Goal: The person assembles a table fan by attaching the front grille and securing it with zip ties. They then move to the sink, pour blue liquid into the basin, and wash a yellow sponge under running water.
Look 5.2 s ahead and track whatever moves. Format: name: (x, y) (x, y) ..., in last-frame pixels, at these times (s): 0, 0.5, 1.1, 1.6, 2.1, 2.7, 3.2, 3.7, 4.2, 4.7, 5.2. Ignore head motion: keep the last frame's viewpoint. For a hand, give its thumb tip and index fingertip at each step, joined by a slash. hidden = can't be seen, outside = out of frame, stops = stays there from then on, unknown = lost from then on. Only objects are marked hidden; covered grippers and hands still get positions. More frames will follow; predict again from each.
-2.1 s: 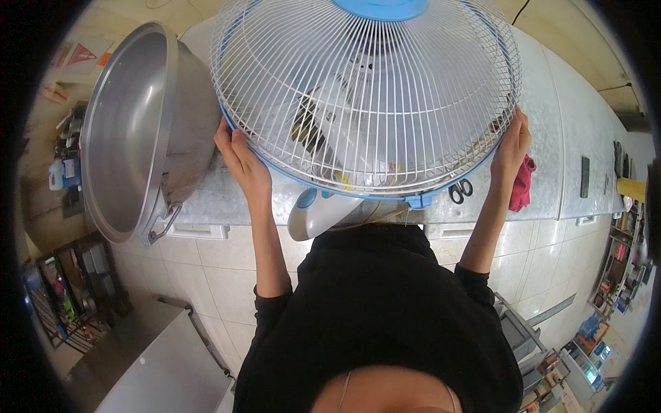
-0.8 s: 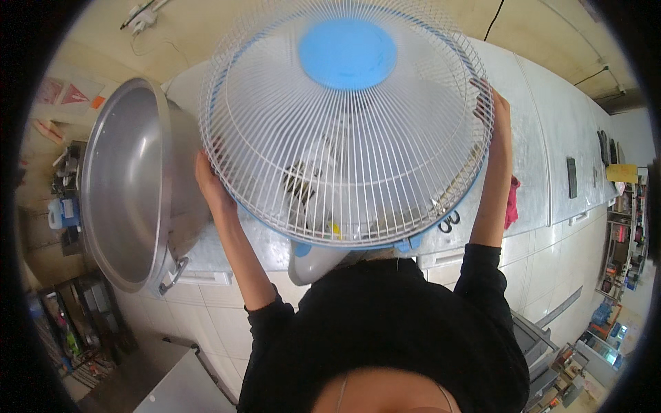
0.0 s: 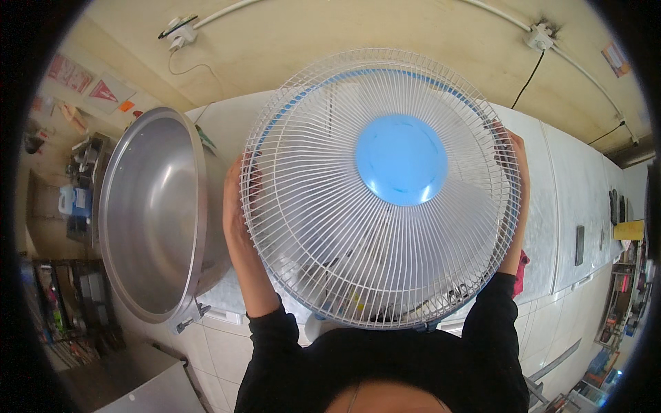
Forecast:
left hand: (243, 155)/(257, 161) (247, 147)/(258, 146) (252, 126)/(260, 136) (255, 118)/(263, 128) (267, 107)/(273, 117) (265, 96)/(274, 108) (275, 94)/(278, 110) (280, 95)/(276, 114) (282, 90)/(284, 103) (286, 88)/(292, 97) (249, 153)/(258, 147)
right hand: (496, 128)/(488, 140) (490, 121)/(483, 131) (485, 116)/(478, 126) (480, 104)/(474, 115) (473, 90)/(468, 99) (461, 82)/(457, 92) (464, 80)/(458, 89) (458, 77)/(459, 86) (444, 71)/(446, 78) (437, 66)/(435, 76) (500, 122)/(491, 123)

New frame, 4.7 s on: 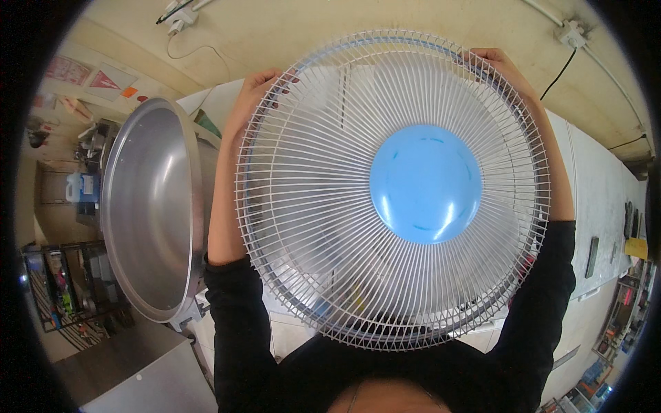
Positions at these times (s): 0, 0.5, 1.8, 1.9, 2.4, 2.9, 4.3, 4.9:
white wire fan grille with blue cap and rim: (397, 188) (396, 190) (394, 235) (394, 236) (396, 236) (400, 237) (395, 261) (395, 262)
left hand: (289, 72)/(297, 81) (248, 147)/(259, 139) (273, 262)/(267, 247) (273, 260)/(266, 244) (305, 297)/(303, 287) (402, 329)/(401, 326) (406, 328)/(406, 329) (411, 329)/(411, 330)
right hand: (464, 53)/(460, 63) (530, 124)/(519, 122) (484, 297)/(502, 268) (483, 298)/(502, 268) (448, 315)/(474, 288) (432, 327)/(438, 326) (425, 326)/(411, 327) (426, 321)/(422, 320)

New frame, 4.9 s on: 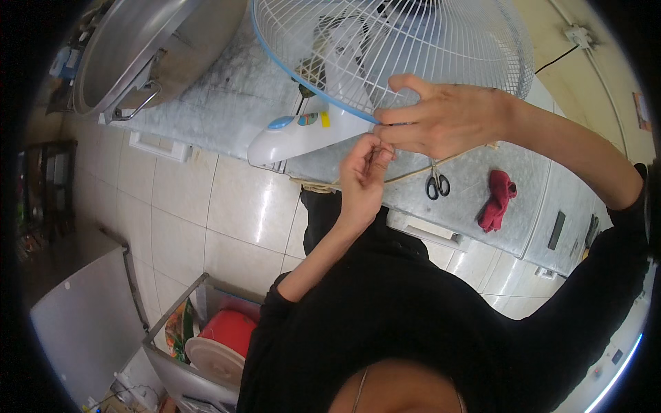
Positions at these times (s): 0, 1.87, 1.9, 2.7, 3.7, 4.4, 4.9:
white wire fan grille with blue cap and rim: (395, 36) (399, 35) (399, 34) (405, 33) (407, 38) (412, 36) (414, 41)
left hand: (391, 148)/(391, 150) (379, 152)/(377, 140) (379, 153)/(376, 141) (377, 153)/(371, 142) (359, 139)/(361, 127) (354, 144)/(353, 125) (382, 188)/(386, 176)
right hand: (414, 133)/(408, 132) (400, 153)/(402, 152) (400, 152)/(401, 152) (395, 160)/(398, 151) (452, 159)/(447, 151) (472, 169)/(472, 168) (478, 182)/(478, 180)

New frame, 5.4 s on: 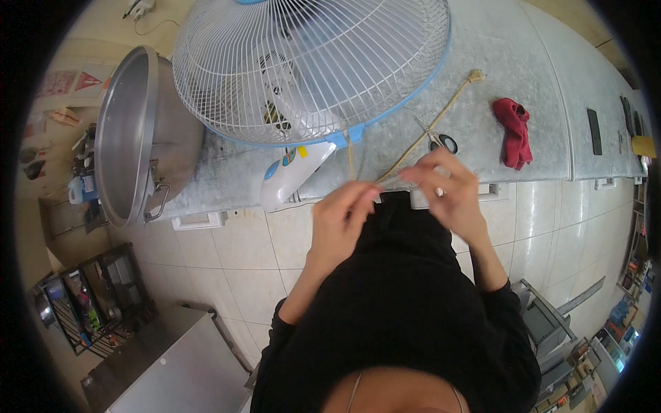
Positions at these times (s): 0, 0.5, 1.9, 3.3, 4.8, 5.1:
white zip tie: (390, 182) (378, 136) (372, 138) (357, 151) stops
left hand: (364, 192)/(367, 188) (327, 161)/(322, 149) (333, 158)/(327, 149) (336, 162)/(327, 156) (325, 161)/(322, 154) (345, 161)/(338, 158)
right hand: (416, 175)/(409, 168) (421, 137)/(416, 128) (410, 130)/(405, 122) (378, 150)/(375, 140) (384, 143)/(380, 134) (380, 154)/(373, 144)

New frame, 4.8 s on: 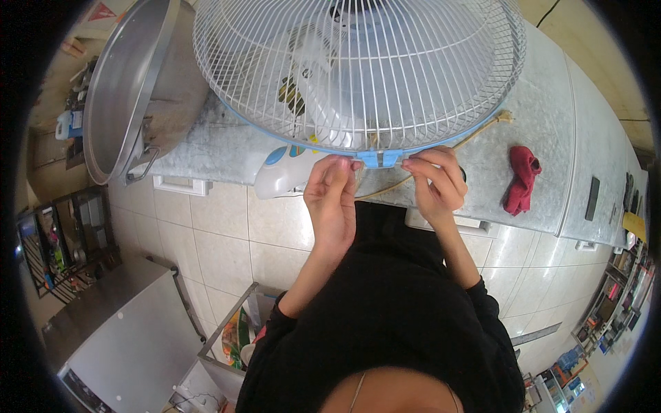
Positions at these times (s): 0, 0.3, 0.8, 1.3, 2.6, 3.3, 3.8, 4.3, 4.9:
white zip tie: (380, 163) (383, 172) (391, 175) (389, 174) (380, 164) (386, 158) (378, 168) (377, 169) (382, 166)
left hand: (342, 168)/(341, 160) (367, 178)/(362, 175) (374, 183)/(381, 172) (376, 183)/(362, 189) (358, 173)/(368, 160) (358, 172)/(368, 160) (351, 175)/(341, 168) (368, 178)/(347, 187) (369, 180)/(373, 169)
right hand: (408, 167)/(409, 159) (403, 180)/(402, 172) (402, 173)/(403, 160) (397, 175)/(398, 157) (407, 178)/(400, 164) (415, 171)/(411, 158) (401, 179)/(406, 167) (392, 183)/(384, 165) (389, 175)/(386, 168)

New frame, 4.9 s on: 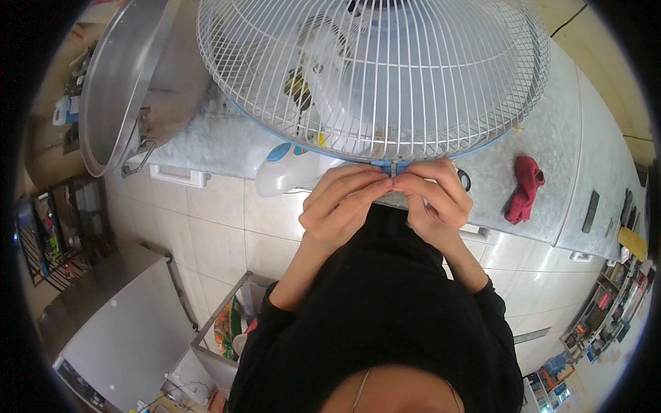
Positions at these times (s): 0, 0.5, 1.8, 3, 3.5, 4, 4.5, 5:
white zip tie: (393, 174) (399, 181) (394, 176) (395, 176) (396, 183) (397, 181) (402, 189) (401, 191)
left hand: (379, 187)/(384, 178) (383, 188)/(389, 180) (379, 187)/(389, 179) (387, 183)/(389, 176) (389, 181)/(387, 172) (396, 187)/(391, 178) (390, 186)/(391, 184) (390, 186)/(397, 184)
right hand: (399, 183)/(398, 177) (404, 192)/(433, 170) (398, 190)/(406, 167) (409, 187)/(409, 177) (420, 186)/(407, 175) (415, 195)/(400, 184) (411, 190)/(404, 187) (412, 190)/(404, 185)

